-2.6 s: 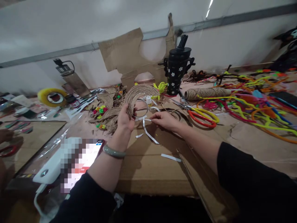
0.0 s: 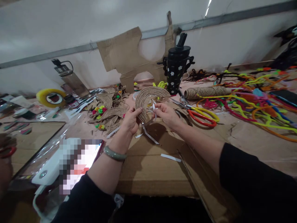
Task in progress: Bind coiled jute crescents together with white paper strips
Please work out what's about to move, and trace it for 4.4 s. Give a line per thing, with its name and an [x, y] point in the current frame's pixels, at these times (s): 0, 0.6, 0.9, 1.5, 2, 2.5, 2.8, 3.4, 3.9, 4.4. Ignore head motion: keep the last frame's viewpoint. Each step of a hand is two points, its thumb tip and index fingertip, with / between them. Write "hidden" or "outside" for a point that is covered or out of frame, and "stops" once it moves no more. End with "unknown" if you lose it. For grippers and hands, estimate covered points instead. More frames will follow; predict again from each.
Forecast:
coiled jute crescent: [145, 95] [151, 102] [146, 114] [142, 114] [143, 115] [144, 116] [145, 118] [144, 116] [145, 114] [143, 110]
thin roll of white paper tape: [149, 116] [155, 116] [155, 114] [153, 114] [154, 113] [156, 114] [155, 115] [153, 114] [154, 113] [154, 111]
left hand: [144, 108]/[141, 107] [155, 117]/[153, 112] [151, 110]/[150, 115] [149, 114]/[147, 113] [150, 113]/[149, 112] [152, 113]/[151, 112] [152, 113]/[151, 113] [149, 109]/[148, 110] [151, 110]/[150, 112] [151, 115]/[150, 114]
right hand: [152, 110]/[152, 109] [155, 108]/[156, 110] [151, 116]/[151, 118] [151, 115]/[153, 119] [152, 114]/[152, 116] [153, 110]/[153, 111] [152, 114]/[149, 116] [151, 118]/[152, 119] [154, 117]/[154, 119] [153, 114]/[154, 117]

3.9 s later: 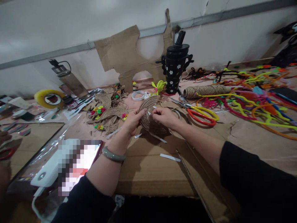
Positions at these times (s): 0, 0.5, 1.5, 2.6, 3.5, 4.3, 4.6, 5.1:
coiled jute crescent: [143, 113] [142, 110] [132, 108] [139, 104] [141, 106] [133, 106] [134, 105] [138, 105]
thin roll of white paper tape: [153, 113] [152, 111] [166, 115] [168, 126] [170, 129] [167, 128] [167, 125] [169, 124]
left hand: [150, 110]/[149, 112] [150, 115]/[149, 114] [136, 107]/[136, 106] [149, 110]/[148, 107] [149, 110]/[148, 109] [142, 108]/[140, 106] [144, 108]/[142, 106] [147, 109]/[146, 108]
right hand: [153, 116]/[152, 119] [152, 113]/[153, 117] [170, 84]/[172, 89] [152, 108]/[152, 111] [153, 110]/[153, 114] [150, 118]/[151, 120] [153, 113]/[154, 115] [156, 114]/[154, 113]

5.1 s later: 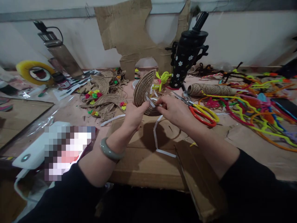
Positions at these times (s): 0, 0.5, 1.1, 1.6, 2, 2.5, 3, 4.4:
coiled jute crescent: [140, 95] [146, 94] [140, 91] [137, 91] [137, 92] [142, 93] [142, 92] [148, 88]
thin roll of white paper tape: [170, 119] [178, 122] [176, 124] [172, 125] [174, 119] [180, 122] stops
left hand: [150, 101]/[148, 99] [154, 104]/[152, 101] [153, 103]/[150, 99] [151, 102]/[148, 100] [152, 102]/[149, 98] [155, 105]/[151, 103] [155, 105]/[151, 104] [158, 103]/[156, 102]
right hand: [158, 107]/[156, 105] [158, 107]/[158, 108] [157, 107]/[155, 104] [157, 109]/[157, 112] [162, 106]/[161, 108] stops

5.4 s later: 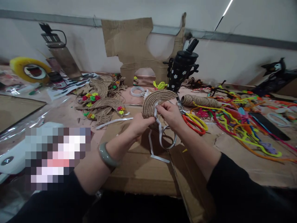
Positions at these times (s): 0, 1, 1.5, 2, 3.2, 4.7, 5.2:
right hand: [155, 106]/[159, 112] [152, 109]/[156, 114] [151, 113]/[155, 116] [155, 105]/[159, 111] [156, 108]/[157, 109] [156, 109]/[157, 111] [155, 106]/[158, 109]

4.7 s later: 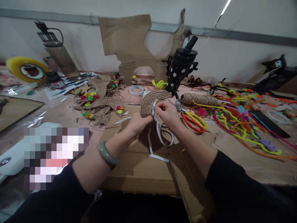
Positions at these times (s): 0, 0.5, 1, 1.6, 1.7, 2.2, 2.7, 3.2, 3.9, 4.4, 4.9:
right hand: [155, 108]/[156, 110] [154, 104]/[157, 108] [155, 103]/[160, 109] [152, 109]/[154, 112] [152, 109]/[154, 113] [151, 111]/[153, 114] [153, 107]/[157, 113] [153, 105]/[159, 112] [156, 101]/[160, 110] [151, 109]/[154, 114] [150, 111]/[151, 113]

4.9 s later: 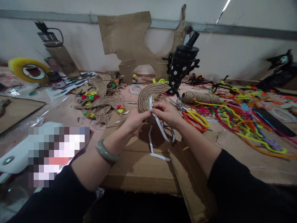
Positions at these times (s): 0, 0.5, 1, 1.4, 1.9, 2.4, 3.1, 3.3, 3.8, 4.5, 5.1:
coiled jute crescent: [144, 97] [140, 94] [140, 94] [139, 94] [131, 92] [124, 90] [127, 92] [126, 92] [114, 87] [112, 82] [120, 86]
thin roll of white paper tape: [168, 132] [167, 130] [168, 128] [168, 127] [164, 123] [158, 121] [159, 121] [157, 120] [145, 114] stops
scissors with red and yellow handles: [191, 117] [191, 117] [191, 117] [191, 117] [191, 117] [189, 114] [195, 106] [186, 110] [171, 117] [175, 117] [176, 116]
left hand: [155, 114]/[154, 111] [150, 110]/[149, 108] [150, 108]/[149, 107] [151, 112]/[149, 111] [145, 106]/[143, 103] [139, 101]/[138, 102] [139, 102]/[139, 102] [137, 101]/[138, 101] [129, 95]/[130, 96] [129, 94]/[132, 95] [134, 98]/[136, 98]
right hand: [151, 110]/[152, 112] [151, 113]/[153, 115] [152, 112]/[153, 115] [152, 112]/[152, 115] [160, 108]/[158, 108] [187, 110]/[186, 112] [190, 108]/[189, 105] [182, 113]/[182, 104] [166, 129]/[162, 116] [170, 126]/[164, 116] [171, 126]/[166, 113]

